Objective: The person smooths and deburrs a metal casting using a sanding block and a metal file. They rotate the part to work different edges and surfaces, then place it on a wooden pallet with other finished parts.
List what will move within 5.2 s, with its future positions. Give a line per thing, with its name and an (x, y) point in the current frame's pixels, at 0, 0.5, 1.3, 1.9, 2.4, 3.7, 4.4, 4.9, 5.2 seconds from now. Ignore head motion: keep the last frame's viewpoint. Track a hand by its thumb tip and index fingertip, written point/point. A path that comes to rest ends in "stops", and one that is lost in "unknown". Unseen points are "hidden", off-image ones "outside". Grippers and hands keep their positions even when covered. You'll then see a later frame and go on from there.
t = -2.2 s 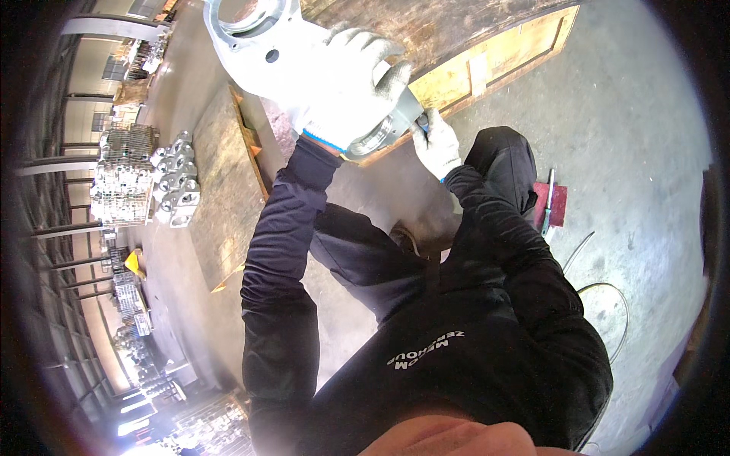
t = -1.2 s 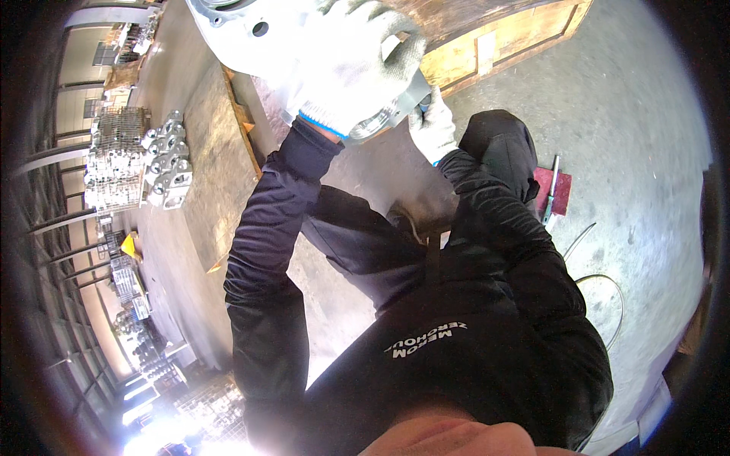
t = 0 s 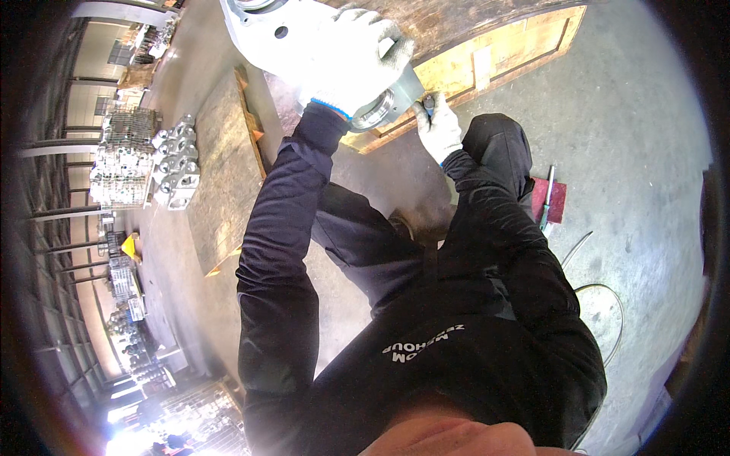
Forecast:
large silver metal casting: (314, 51) (317, 56) (315, 55) (317, 54) (315, 59) (317, 58) (324, 60) (303, 64) (299, 66)
small black and blue deburring tool: (429, 105) (421, 115) (423, 110) (424, 106) (424, 110) (411, 127) (410, 121) (456, 120) (411, 123)
left hand: (407, 45)/(390, 34) (395, 79)/(391, 45) (403, 55)/(396, 24) (401, 59)/(396, 29) (401, 67)/(397, 42) (401, 62)/(398, 48) (397, 59)/(416, 59) (401, 66)/(383, 56) (373, 123)/(363, 103)
right hand: (416, 106)/(427, 100) (408, 115)/(420, 102) (380, 151)/(386, 146) (410, 105)/(422, 100) (409, 110)/(423, 98) (408, 133)/(416, 125) (411, 132)/(421, 127) (444, 121)/(455, 112) (409, 126)/(409, 118)

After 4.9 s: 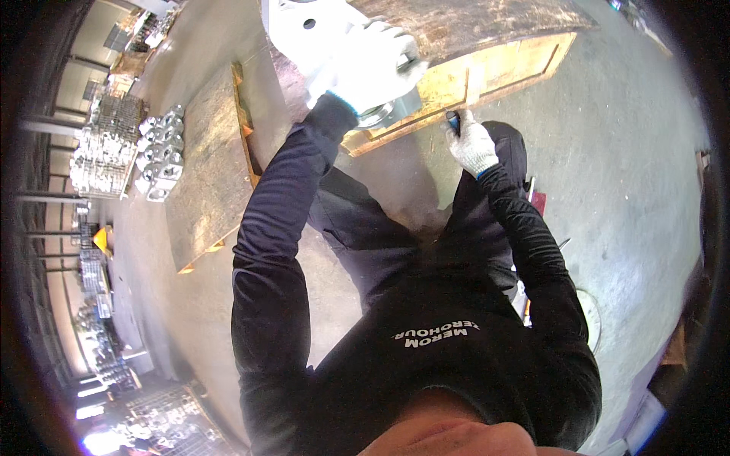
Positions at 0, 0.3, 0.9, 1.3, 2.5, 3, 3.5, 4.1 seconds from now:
large silver metal casting: (333, 48) (333, 47) (340, 41) (340, 39) (329, 51) (325, 48) (333, 55) (332, 25)
small black and blue deburring tool: (454, 122) (412, 122) (386, 103) (381, 108) (395, 144) (417, 161) (413, 120) (410, 67)
left hand: (419, 63)/(405, 53) (392, 107)/(386, 88) (386, 107)/(385, 100) (386, 107)/(384, 100) (396, 96)/(389, 78) (391, 104)/(383, 79) (337, 111)/(297, 90) (339, 81)/(321, 56)
right hand: (444, 122)/(453, 116) (411, 125)/(410, 117) (375, 105)/(377, 103) (370, 107)/(372, 105) (381, 141)/(388, 140) (398, 158)/(405, 154) (383, 123)/(393, 108) (382, 66)/(393, 64)

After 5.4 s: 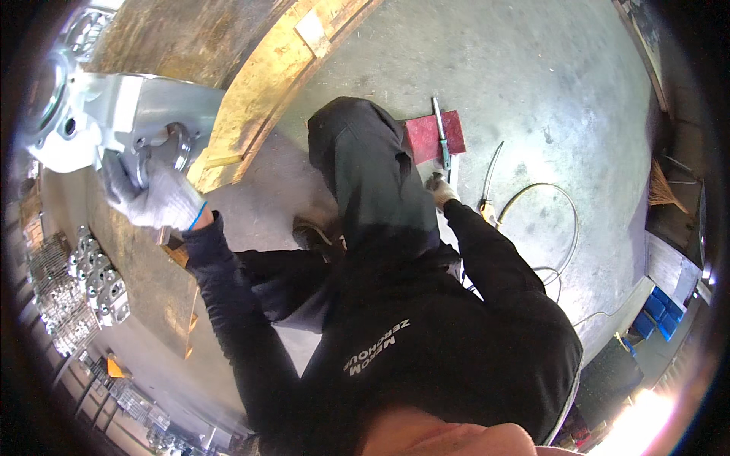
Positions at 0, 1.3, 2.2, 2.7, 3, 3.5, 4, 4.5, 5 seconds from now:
large silver metal casting: (120, 114) (121, 118) (121, 118) (121, 118) (107, 111) (124, 93) (125, 93) (121, 94) (110, 99)
dark red abrasive sanding pad: (435, 137) (486, 58) (250, 173) (235, 123) (208, 112) (194, 143) (225, 122) (218, 115) (197, 95)
left hand: (147, 155)/(109, 158) (251, 162)/(173, 154) (274, 195)/(252, 179) (231, 202)/(198, 175) (106, 131)/(87, 118) (163, 68)/(148, 47) (163, 70)/(151, 40) (161, 73)/(148, 46) (107, 78)/(89, 49)
right hand: (429, 188)/(435, 185) (490, 92)/(498, 90) (244, 194)/(260, 152) (246, 159)/(234, 103) (251, 110)/(216, 119) (189, 155)/(188, 149) (217, 135)/(221, 138) (249, 125)/(214, 127) (203, 124)/(188, 77)

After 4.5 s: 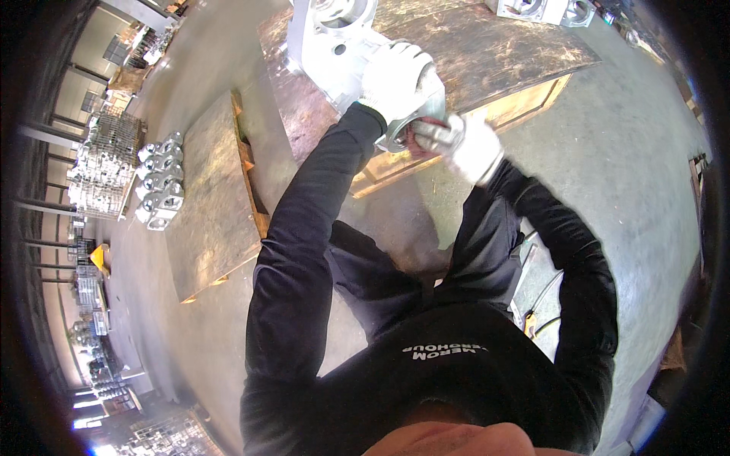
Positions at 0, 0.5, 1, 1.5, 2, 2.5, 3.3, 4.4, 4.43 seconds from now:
large silver metal casting: (359, 66) (360, 63) (380, 76) (384, 77) (365, 78) (373, 80) (374, 78) (369, 70) (363, 69)
dark red abrasive sanding pad: (423, 137) (452, 118) (359, 24) (361, 18) (376, 22) (353, 26) (395, 46) (324, 172) (320, 174)
left hand: (423, 85)/(426, 62) (409, 57)/(415, 29) outside outside outside outside outside outside outside
right hand: (441, 157)/(421, 142) (448, 136)/(450, 104) (367, 26)/(364, 11) (369, 26)/(376, 17) (368, 14)/(358, 19) (340, 17)/(335, 18) (405, 41)/(415, 40) (319, 174)/(325, 164) (315, 173)/(318, 160)

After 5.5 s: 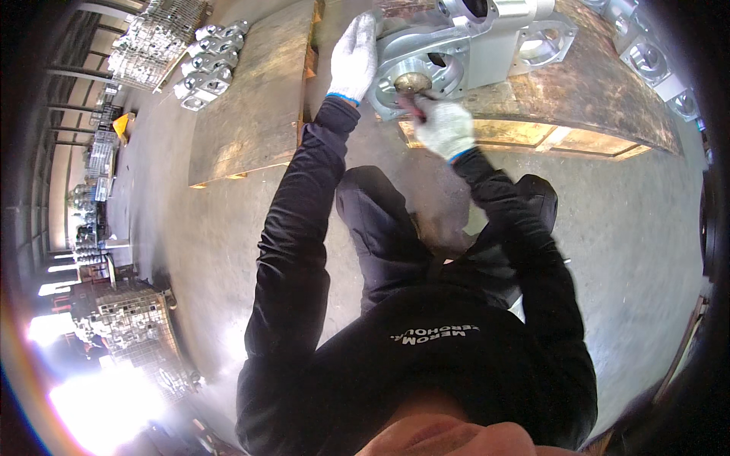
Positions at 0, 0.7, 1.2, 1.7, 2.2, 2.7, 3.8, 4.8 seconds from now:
large silver metal casting: (479, 46) (468, 34) (478, 41) (487, 48) (487, 42) (490, 45) (485, 44) (486, 57)
dark red abrasive sanding pad: (412, 108) (439, 97) (399, 84) (455, 79) (417, 68) (456, 76) hidden (537, 93)
left hand: (369, 24)/(365, 17) (438, 104)/(440, 94) (393, 78)/(394, 73) (451, 92)/(448, 83) (419, 67)/(414, 56) (446, 93)/(447, 81) (625, 76)/(636, 53) (515, 31)/(515, 19)
right hand: (405, 110)/(404, 97) (480, 64)/(500, 51) outside outside outside outside (568, 101)/(571, 91) (553, 98)/(549, 88)

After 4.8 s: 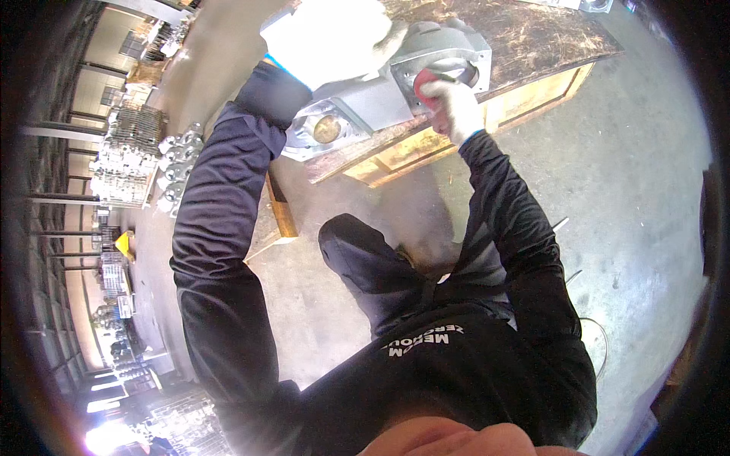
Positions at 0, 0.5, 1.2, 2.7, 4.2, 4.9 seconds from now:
large silver metal casting: (374, 85) (368, 93) (363, 83) (371, 86) (361, 78) (355, 90)
dark red abrasive sanding pad: (430, 91) (438, 109) (466, 125) (462, 94) (491, 105) (425, 159)
left hand: (363, 57)/(364, 42) (351, 63)/(356, 44) (466, 137)/(468, 130) (465, 96)/(459, 84) (240, 39)/(254, 38) (253, 18)/(242, 15)
right hand: (445, 87)/(441, 79) (433, 115)/(432, 96) (476, 124)/(475, 117) (459, 32)/(467, 30) (483, 97)/(483, 97) (430, 172)/(423, 154)

